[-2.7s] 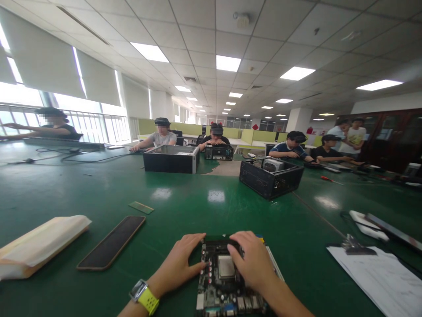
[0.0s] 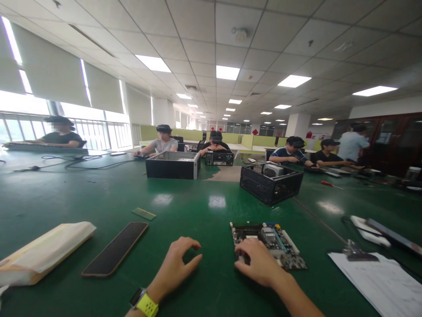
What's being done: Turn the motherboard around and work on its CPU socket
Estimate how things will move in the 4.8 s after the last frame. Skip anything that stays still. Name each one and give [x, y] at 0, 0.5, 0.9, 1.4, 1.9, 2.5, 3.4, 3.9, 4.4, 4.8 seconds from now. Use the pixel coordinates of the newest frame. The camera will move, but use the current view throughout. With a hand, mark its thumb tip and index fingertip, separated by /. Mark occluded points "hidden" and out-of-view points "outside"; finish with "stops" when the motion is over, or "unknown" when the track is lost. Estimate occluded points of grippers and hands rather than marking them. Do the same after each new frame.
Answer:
computer motherboard: [266, 245] [281, 220] [274, 238] [243, 282] [236, 286] [235, 288] [236, 287] [242, 282] [272, 259] [292, 243]
left hand: [201, 255]/[200, 251] [202, 257]/[202, 252] [202, 255]/[203, 253] [210, 272]/[212, 243] [202, 268]/[211, 248] [206, 267]/[210, 261] [202, 257]/[207, 254] [199, 253]/[203, 253] stops
right hand: [239, 264]/[238, 257] [274, 232]/[273, 232] [251, 244]/[256, 253] [232, 257]/[227, 251] [239, 253]/[235, 252] [242, 255]/[236, 256] [204, 301]/[202, 281] outside unknown

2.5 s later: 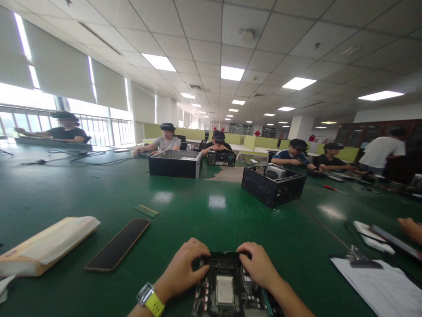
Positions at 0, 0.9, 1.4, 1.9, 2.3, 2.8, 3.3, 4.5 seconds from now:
computer motherboard: [237, 289] [238, 288] [243, 283] [274, 261] [295, 246] [252, 271] [241, 280] [241, 280]
left hand: [208, 267]/[212, 261] [204, 257]/[209, 253] [201, 252]/[205, 252] [202, 253]/[205, 253] [203, 253]/[206, 254] [206, 255]/[211, 246] [211, 274]/[215, 245] [212, 276]/[217, 255]
right hand: [244, 256]/[237, 257] [206, 300]/[204, 281] outside unknown

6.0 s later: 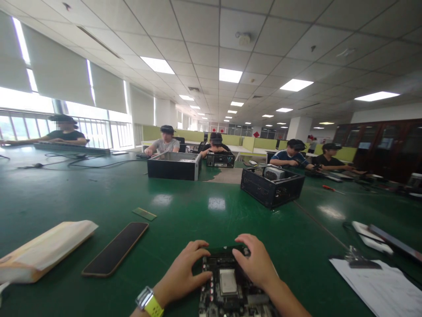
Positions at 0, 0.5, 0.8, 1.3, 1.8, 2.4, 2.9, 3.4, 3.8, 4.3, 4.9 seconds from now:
computer motherboard: [240, 283] [241, 282] [241, 281] [267, 237] [281, 230] [234, 280] [232, 286] stops
left hand: [209, 275]/[212, 259] [205, 256]/[207, 251] [205, 254]/[206, 251] [202, 253]/[203, 249] [203, 254]/[204, 251] [208, 271]/[210, 243] [207, 277]/[211, 249] [208, 277]/[212, 258] [208, 277]/[211, 257] [207, 272]/[210, 257] [207, 272]/[210, 257]
right hand: [236, 253]/[235, 244] [207, 295]/[202, 284] [207, 293]/[202, 283] [242, 247]/[245, 236] [260, 236]/[262, 234] [235, 250]/[232, 241] [238, 251]/[236, 249] [241, 252]/[235, 253] [240, 252]/[235, 253] [240, 251]/[238, 256] [241, 249]/[239, 254]

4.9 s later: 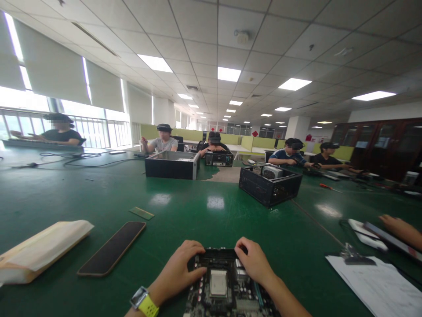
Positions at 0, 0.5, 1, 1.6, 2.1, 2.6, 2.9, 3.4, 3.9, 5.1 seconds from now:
computer motherboard: [229, 284] [230, 284] [230, 285] [230, 285] [232, 282] [275, 228] [280, 224] [239, 275] [227, 288] [227, 293]
left hand: [204, 270]/[207, 256] [205, 271]/[207, 256] [205, 270]/[207, 257] [199, 258]/[201, 253] [191, 245]/[193, 243] [193, 248]/[195, 244] [195, 248]/[197, 245] [199, 252]/[201, 247] [204, 272]/[208, 242] [199, 257]/[202, 259]
right hand: [239, 247]/[237, 253] [239, 248]/[237, 253] [237, 249]/[236, 253] [235, 248]/[234, 245] [185, 303]/[187, 288] [254, 236]/[256, 230] [263, 232]/[264, 229] [219, 266]/[217, 260] [228, 257]/[225, 249] [234, 257]/[230, 260]

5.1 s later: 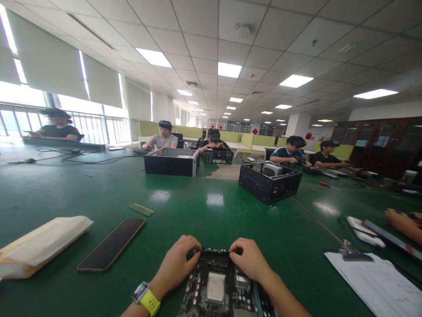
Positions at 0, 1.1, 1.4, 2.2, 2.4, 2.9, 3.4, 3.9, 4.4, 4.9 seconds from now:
computer motherboard: [227, 289] [267, 249] [274, 242] [224, 284] [223, 285] [224, 286] [223, 287] [224, 287] [226, 285] [227, 284]
left hand: [199, 253]/[201, 255] [194, 244]/[196, 242] [194, 244]/[196, 243] [204, 263]/[208, 242] [201, 259]/[206, 248] [188, 246]/[195, 246] [192, 250]/[196, 250] [191, 251]/[196, 250] [190, 240]/[191, 241] [191, 241]/[192, 243]

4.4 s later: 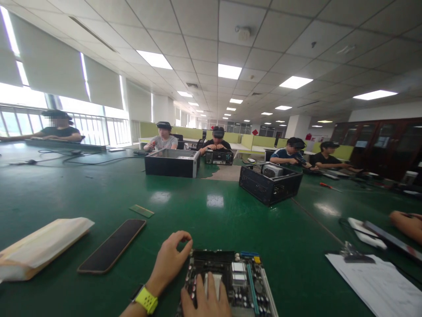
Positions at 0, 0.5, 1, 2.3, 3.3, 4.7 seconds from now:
computer motherboard: [226, 287] [228, 285] [285, 229] [233, 291] [231, 299] hidden
left hand: [190, 241]/[191, 243] [191, 242]/[192, 245] [193, 243]/[194, 245] [203, 263]/[208, 249] [191, 262]/[195, 262] [197, 252]/[197, 255]

